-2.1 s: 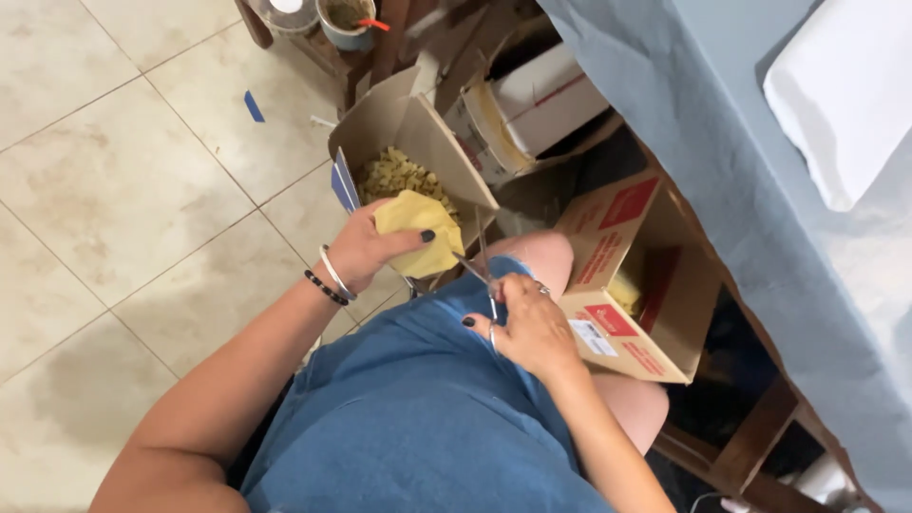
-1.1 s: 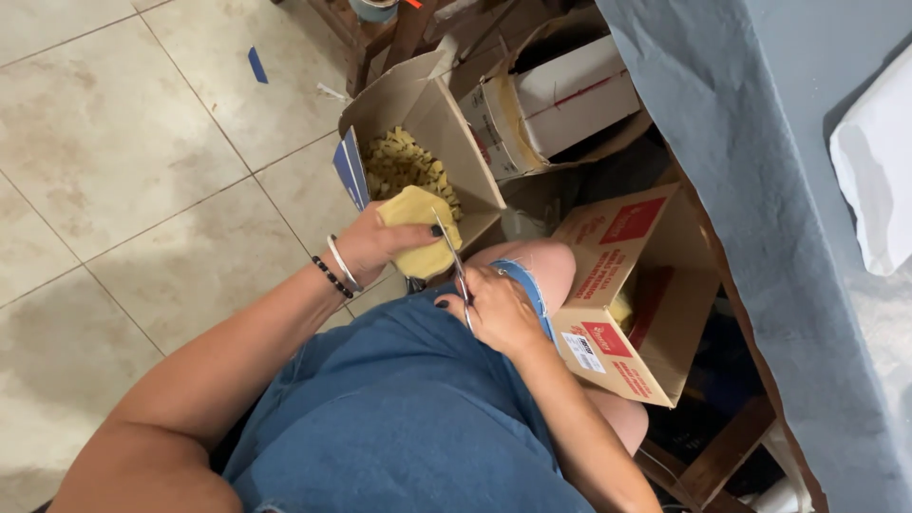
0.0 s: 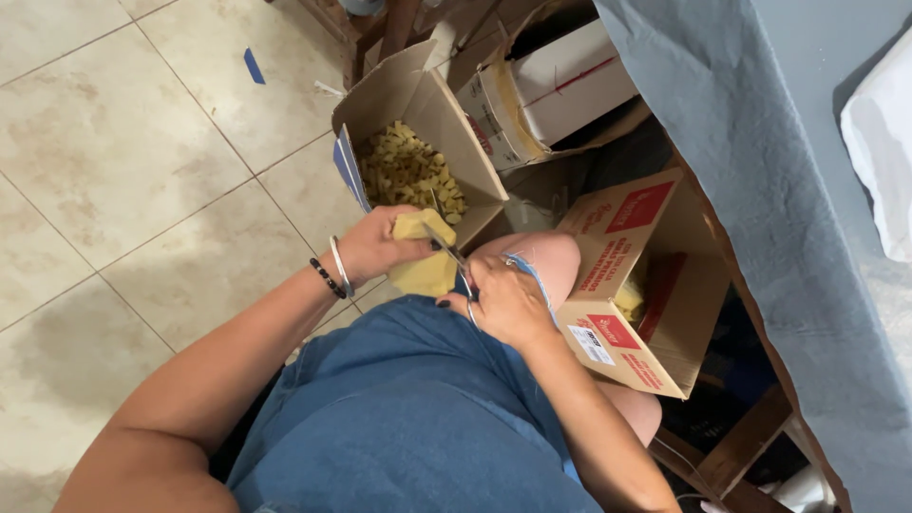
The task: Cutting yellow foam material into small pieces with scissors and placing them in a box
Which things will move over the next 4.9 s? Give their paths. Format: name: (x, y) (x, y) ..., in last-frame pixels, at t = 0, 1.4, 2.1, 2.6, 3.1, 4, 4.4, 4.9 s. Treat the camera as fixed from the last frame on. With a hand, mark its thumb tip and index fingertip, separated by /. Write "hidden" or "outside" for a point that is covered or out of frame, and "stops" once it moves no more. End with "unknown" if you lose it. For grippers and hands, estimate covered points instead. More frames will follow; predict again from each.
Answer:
large yellow foam chunk: (423, 254) (427, 212) (397, 204) (403, 223) (392, 201) (404, 210) stops
metal scissors: (459, 265) (525, 287) (447, 249) (440, 258) (442, 252) (446, 256) (443, 256) (511, 274)
left hand: (437, 250)/(435, 230) (433, 224)/(418, 184) (424, 222)/(407, 198) (425, 247)/(415, 224) (415, 218)/(403, 193) (423, 220)/(417, 199) (415, 219)/(410, 191) (403, 238)/(393, 192)
right hand: (442, 298)/(474, 286) (500, 345)/(514, 320) (437, 284)/(454, 287) (425, 287)/(436, 288) (427, 280)/(433, 290) (429, 280)/(435, 295) (427, 280)/(437, 300) (494, 314)/(496, 311)

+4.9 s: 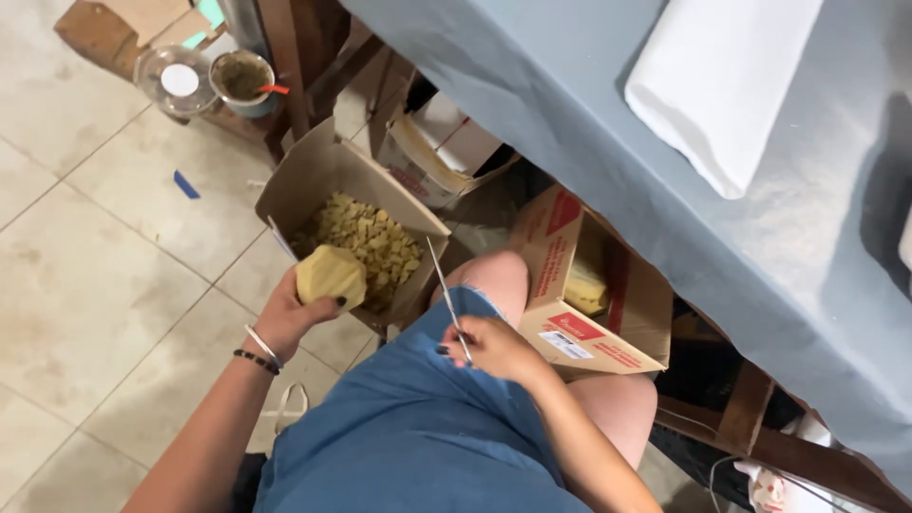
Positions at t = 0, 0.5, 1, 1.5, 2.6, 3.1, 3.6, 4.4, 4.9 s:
large yellow foam chunk: (331, 278) (354, 276) (367, 296) (372, 297) (343, 314) (350, 325) (348, 317) (337, 282) (368, 299)
metal scissors: (450, 305) (483, 321) (419, 309) (413, 305) (402, 332) (406, 334) (405, 324) (413, 305) (410, 311)
left hand: (342, 303)/(322, 264) (357, 282)/(354, 249) (381, 296)/(376, 257) (386, 287)/(379, 271) (358, 306)/(360, 285) (366, 327)/(370, 310) (373, 314)/(366, 304) (349, 289)/(343, 255) (382, 299)/(376, 270)
right hand: (445, 347)/(448, 344) (477, 369)/(490, 359) (422, 361)/(443, 333) (407, 344)/(432, 341) (397, 375)/(415, 356) (401, 380)/(427, 352) (400, 359)/(436, 356) (411, 353)/(433, 341) (403, 354)/(430, 340)

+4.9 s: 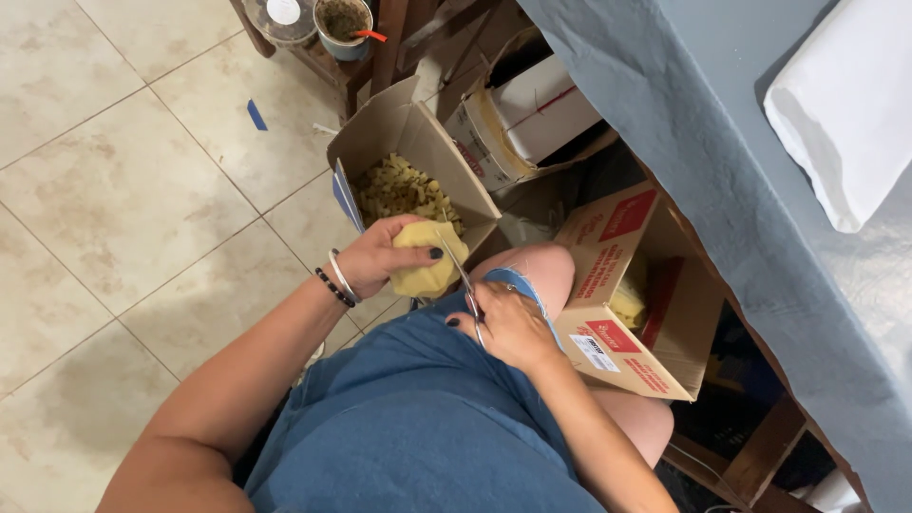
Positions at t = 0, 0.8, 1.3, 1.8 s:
large yellow foam chunk: (428, 258) (410, 261) (404, 260) (413, 267)
left hand: (442, 260)/(440, 232) (424, 265)/(424, 242) (418, 260)/(422, 236) (426, 262)/(418, 256)
right hand: (450, 318)/(476, 312) (444, 315)/(463, 327) (442, 330)/(474, 314) (441, 315)/(479, 320)

